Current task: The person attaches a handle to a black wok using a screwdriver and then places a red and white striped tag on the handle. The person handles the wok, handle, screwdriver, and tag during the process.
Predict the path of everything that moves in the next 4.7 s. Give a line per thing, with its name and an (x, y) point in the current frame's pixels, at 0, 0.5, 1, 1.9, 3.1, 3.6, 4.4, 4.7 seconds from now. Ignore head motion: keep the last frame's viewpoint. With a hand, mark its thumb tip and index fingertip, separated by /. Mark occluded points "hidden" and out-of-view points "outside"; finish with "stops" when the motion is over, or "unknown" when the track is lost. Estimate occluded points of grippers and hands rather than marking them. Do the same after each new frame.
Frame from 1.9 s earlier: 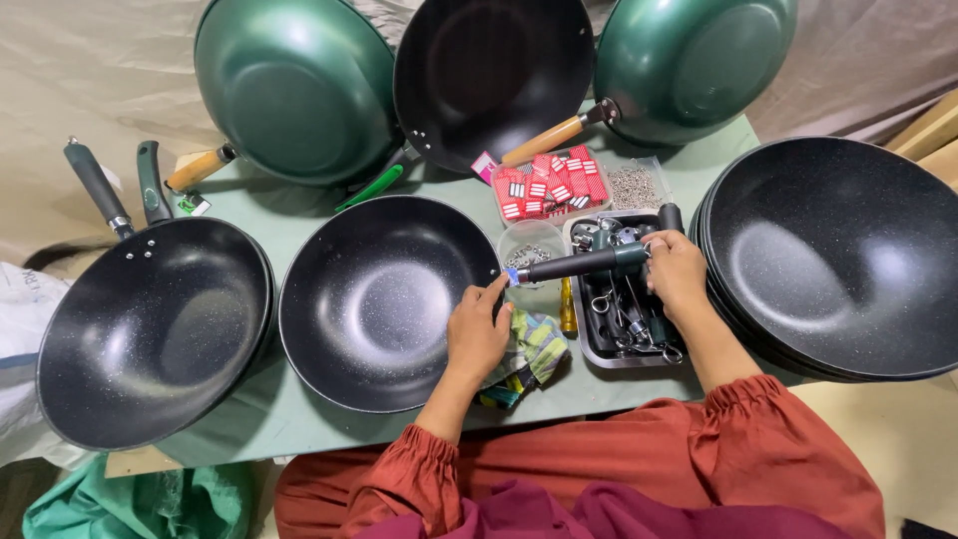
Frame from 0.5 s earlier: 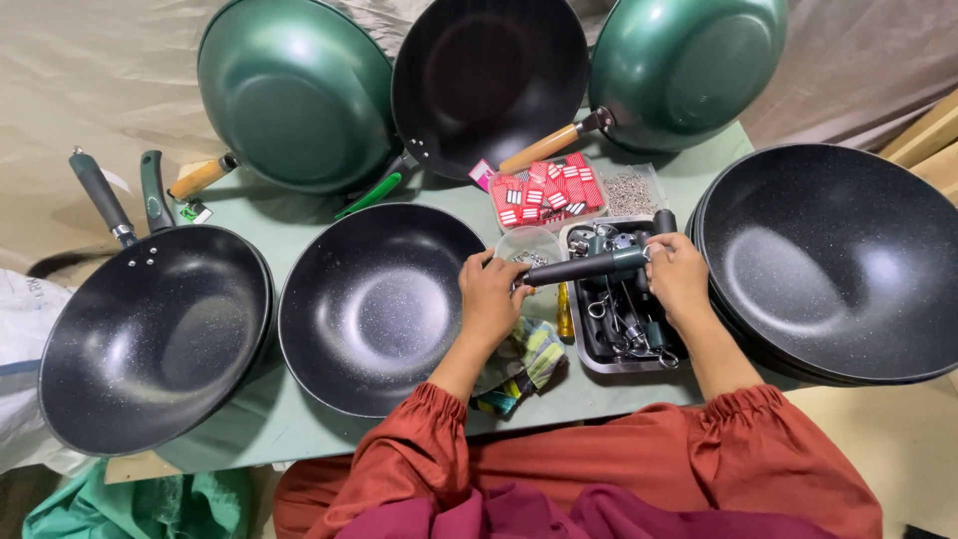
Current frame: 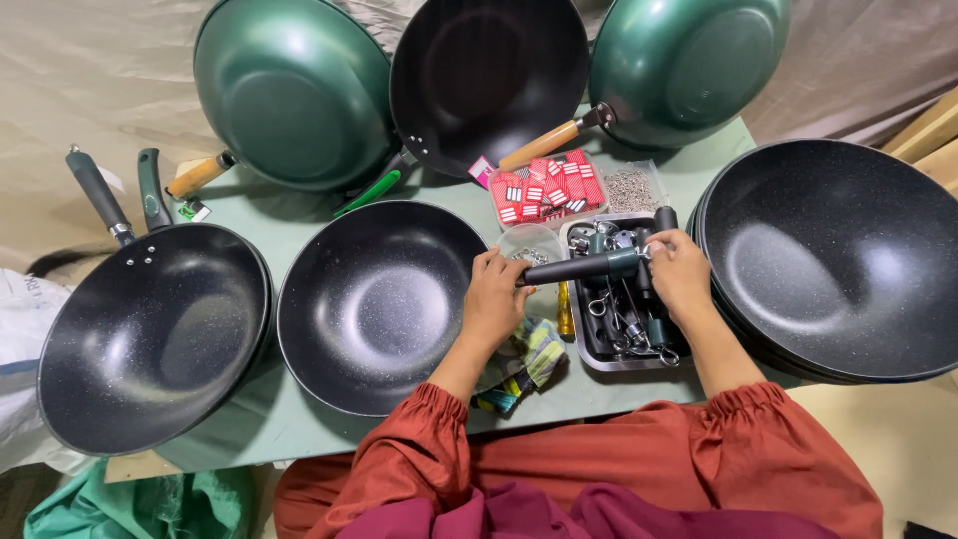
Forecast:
right hand: (659, 247)/(649, 245) (653, 249)/(640, 249) (652, 248)/(639, 247) (651, 246)/(641, 243) (649, 251)/(637, 250) (642, 257)/(642, 235) (640, 267)/(637, 243) (642, 255)/(630, 254)

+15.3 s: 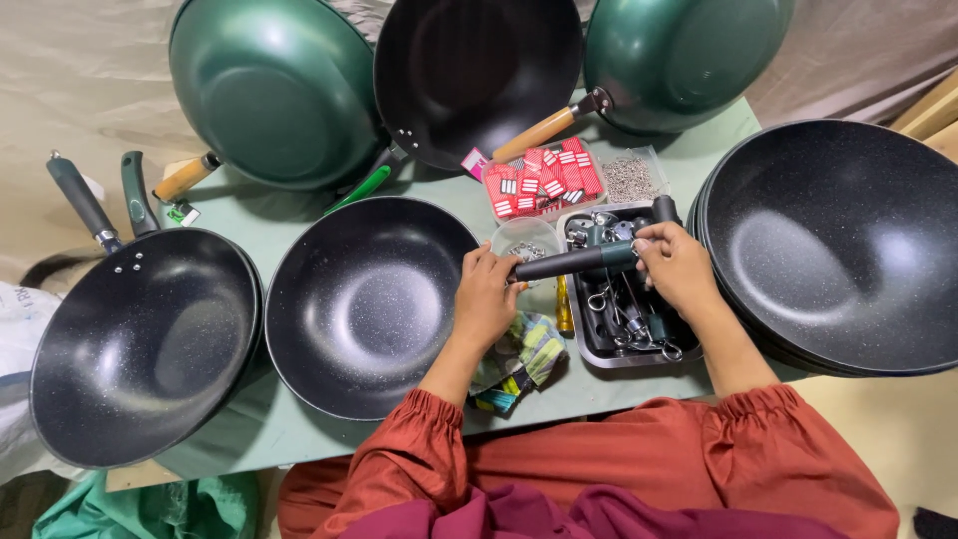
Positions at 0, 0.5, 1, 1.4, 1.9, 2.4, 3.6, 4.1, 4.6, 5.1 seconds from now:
right hand: (640, 244)/(636, 238) (641, 244)/(633, 251) (640, 243)/(638, 241) (639, 266)/(635, 236) (640, 256)/(633, 238) (640, 241)/(633, 259) (641, 242)/(635, 256) (642, 261)/(640, 236) (641, 260)/(639, 239) (641, 249)/(637, 245)

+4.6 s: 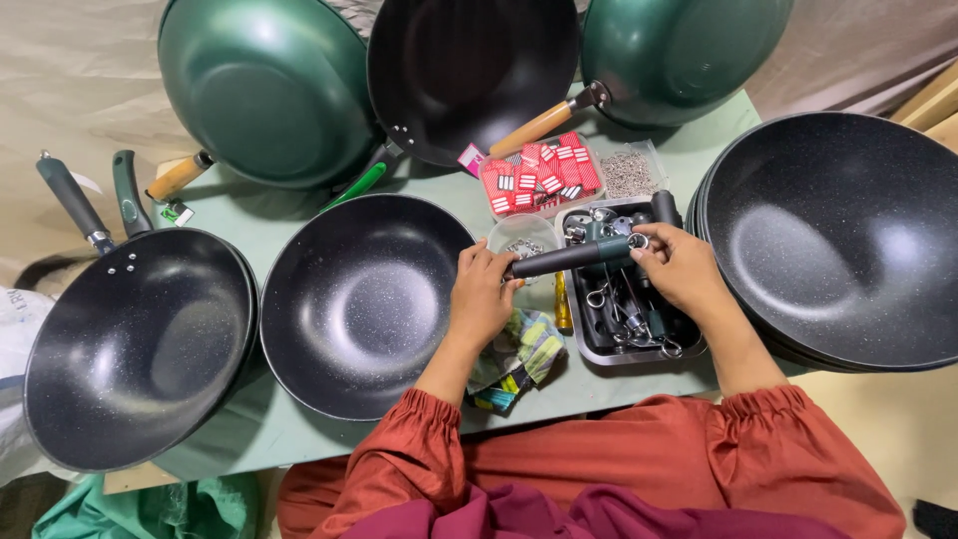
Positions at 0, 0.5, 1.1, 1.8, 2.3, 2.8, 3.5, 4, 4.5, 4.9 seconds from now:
left hand: (521, 281)/(514, 259) (521, 282)/(514, 260) (519, 283)/(514, 261) (519, 284)/(513, 263) (518, 285)/(514, 264) (518, 284)/(514, 262) (506, 298)/(509, 270) (470, 335)/(472, 314) (483, 341)/(485, 322) (467, 328)/(469, 309)
right hand: (639, 257)/(637, 235) (639, 246)/(635, 241) (638, 237)/(635, 249) (638, 239)/(637, 262) (634, 241)/(633, 261) (644, 257)/(620, 238) (615, 275)/(604, 248) (630, 269)/(600, 248) (533, 329)/(507, 320) (522, 306)/(499, 298)

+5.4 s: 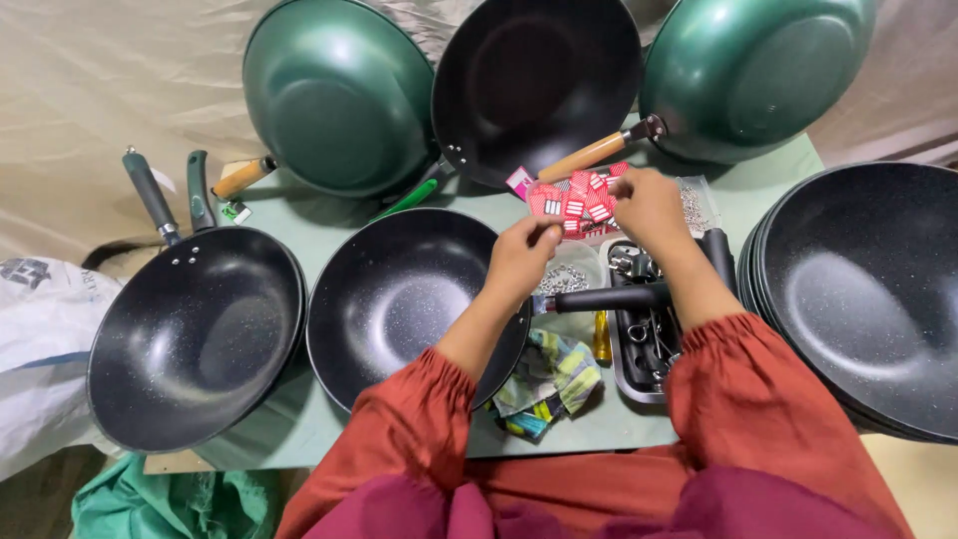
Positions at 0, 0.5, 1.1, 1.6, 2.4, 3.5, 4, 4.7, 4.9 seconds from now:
red and white striped tag: hidden hidden hidden (625, 190) (616, 200) (486, 300) (465, 347) stops
small metal bead chain: hidden hidden hidden hidden hidden (525, 281) (487, 327) (490, 336) (494, 337)
left hand: (559, 231)/(564, 222) (565, 189)/(572, 197) (593, 194)/(582, 190) (642, 190)/(632, 197) (629, 202)/(626, 204) (509, 287)/(498, 280) (491, 333)/(486, 323) stops
right hand: (625, 201)/(612, 196) (599, 191)/(602, 190) (604, 201)/(604, 201) (667, 203)/(667, 200) (682, 196)/(678, 201) (528, 269)/(523, 261) (492, 332)/(490, 331) (500, 346)/(494, 339) (502, 335)/(494, 328)

